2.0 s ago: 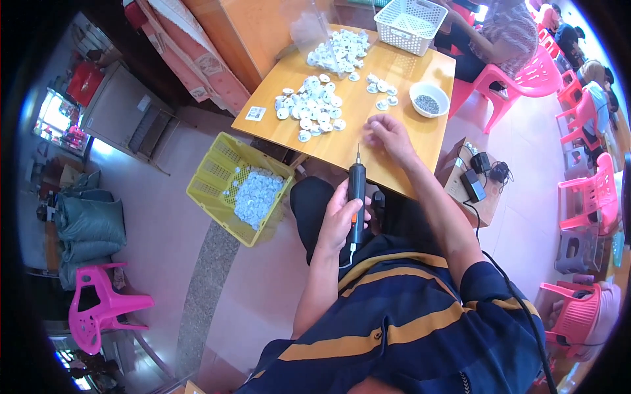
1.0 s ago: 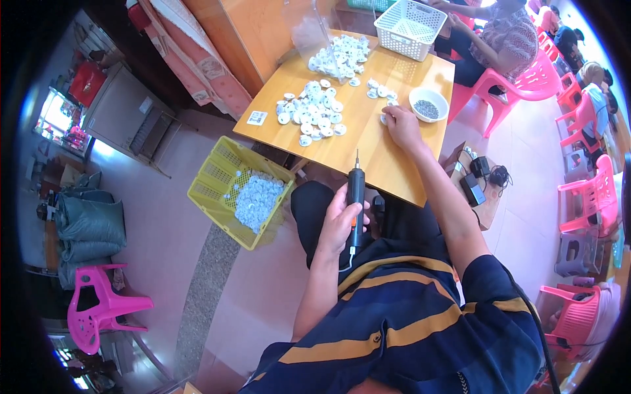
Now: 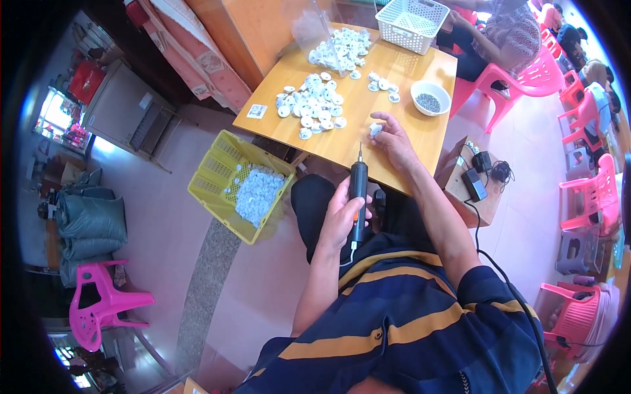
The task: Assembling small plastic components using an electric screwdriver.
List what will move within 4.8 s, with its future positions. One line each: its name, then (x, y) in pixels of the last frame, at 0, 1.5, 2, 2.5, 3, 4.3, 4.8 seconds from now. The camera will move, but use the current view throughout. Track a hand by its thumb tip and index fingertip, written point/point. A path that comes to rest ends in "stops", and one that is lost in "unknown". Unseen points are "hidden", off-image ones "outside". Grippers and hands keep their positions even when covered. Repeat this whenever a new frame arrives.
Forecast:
round white plastic part: (376, 130) (361, 139) stops
left hand: (362, 199)/(359, 175) (361, 197)/(357, 176) (361, 197)/(357, 176) (358, 197)/(359, 179) (355, 196)/(359, 181) (345, 196)/(352, 180) (344, 191)/(355, 176)
right hand: (376, 135)/(372, 118) (361, 142)/(356, 136) (361, 144)/(356, 136) (360, 145)/(354, 140) (360, 145)/(353, 140) (354, 146)/(349, 142) (355, 142)/(348, 139)

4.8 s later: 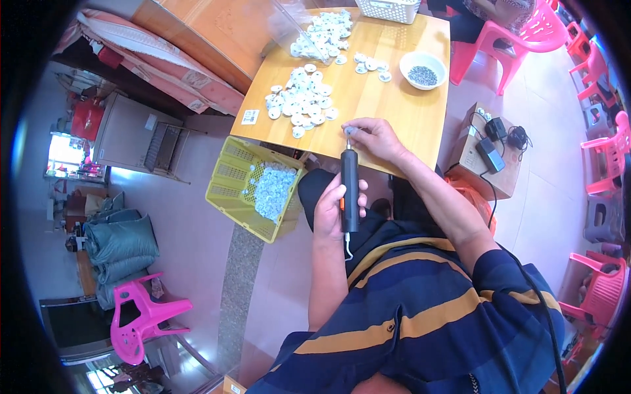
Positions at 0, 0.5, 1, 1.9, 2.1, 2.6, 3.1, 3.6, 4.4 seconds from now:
round white plastic part: (350, 130) (344, 102) (335, 95) stops
left hand: (342, 186)/(353, 167) (353, 188)/(359, 170) (350, 185)/(356, 169) (347, 186)/(352, 171) (349, 185)/(354, 170) (352, 187)/(355, 168) stops
right hand: (350, 131)/(344, 129) (347, 103)/(342, 92) (403, 57)/(400, 53) (420, 68)/(423, 68) (417, 55)/(421, 55) (362, 112)/(363, 112) (357, 121)/(355, 118) (354, 123)/(352, 120) (358, 111)/(357, 105)

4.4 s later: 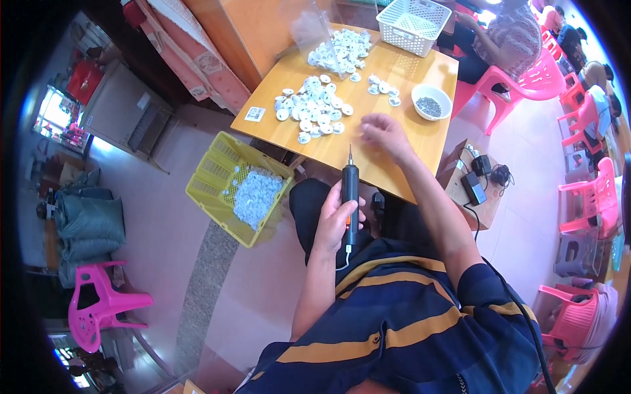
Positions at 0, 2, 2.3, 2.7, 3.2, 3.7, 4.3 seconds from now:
round white plastic part: (394, 101) (359, 143) stops
right hand: (365, 128)/(364, 123) (358, 144)/(354, 138) stops

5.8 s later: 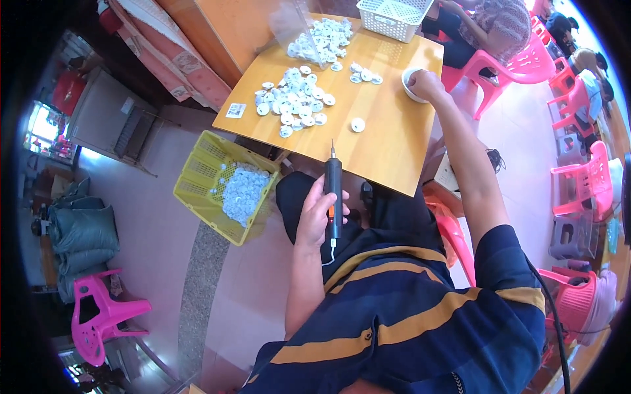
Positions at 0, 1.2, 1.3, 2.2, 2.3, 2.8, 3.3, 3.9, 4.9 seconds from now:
black electric screwdriver: (333, 195) (337, 196) (340, 196) (347, 199) (347, 199) (348, 200) (347, 200) stops
round white plastic part: (357, 125) (357, 125) (357, 125) (357, 125) (357, 125) (357, 125) (357, 125) (358, 125) (348, 135)
left hand: (333, 195)/(334, 174) (338, 195)/(338, 173) (340, 196)/(341, 173) (348, 200)/(349, 175) (348, 200)/(349, 175) (349, 201)/(350, 175) (344, 201)/(352, 178) (344, 199)/(346, 173) (346, 198)/(342, 173)
right hand: (411, 87)/(412, 86) (395, 88)/(392, 90) (379, 111)/(377, 110) (358, 137)/(357, 135) (358, 136)/(356, 135) (360, 137)/(357, 130) (359, 137)/(355, 129) (365, 121)/(364, 110) (352, 135)/(348, 129)

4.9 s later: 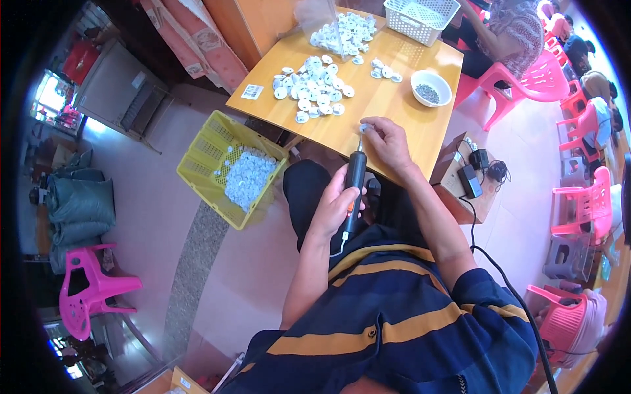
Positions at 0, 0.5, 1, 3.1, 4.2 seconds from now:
round white plastic part: (364, 128) (365, 129) (365, 130) (362, 133) (362, 115)
left hand: (356, 190)/(354, 165) (357, 190)/(354, 165) (357, 189)/(355, 166) (353, 185)/(356, 168) (345, 185)/(352, 165)
right hand: (368, 129)/(363, 123) (367, 132)/(364, 125) (367, 133)/(363, 126) (364, 135)/(360, 130) (364, 115)/(366, 109)

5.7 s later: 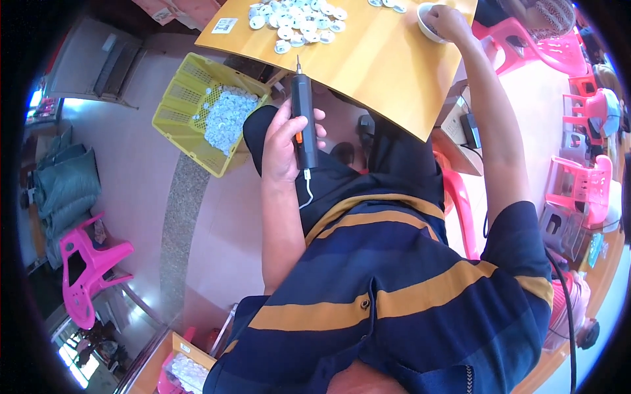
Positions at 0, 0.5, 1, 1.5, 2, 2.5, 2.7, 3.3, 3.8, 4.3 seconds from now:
black electric screwdriver: (304, 118) (311, 119) (334, 126) (337, 129) (335, 127) (325, 120) (322, 120) (326, 121) (332, 121) (336, 123)
round white plastic part: (375, 2) (375, 2) (375, 2) (375, 2) (375, 2) (375, 2) (372, 2) (380, 22) (375, 46) (364, 52)
left hand: (303, 119)/(306, 94) (310, 121)/(313, 96) (336, 131)/(339, 98) (338, 130)/(342, 100) (343, 133)/(336, 101) (333, 125)/(326, 93) (330, 125)/(321, 94) (333, 126)/(325, 94) (340, 125)/(331, 94) (344, 126)/(337, 95)
right hand: (426, 17)/(432, 19) (438, 6)/(441, 3) (353, 50)/(353, 49) (357, 52)/(357, 51) (348, 60)/(348, 57) (363, 28)/(364, 21) (371, 7)/outside (375, 23)/(379, 16) (374, 47)/(369, 37) (362, 50)/(356, 46)

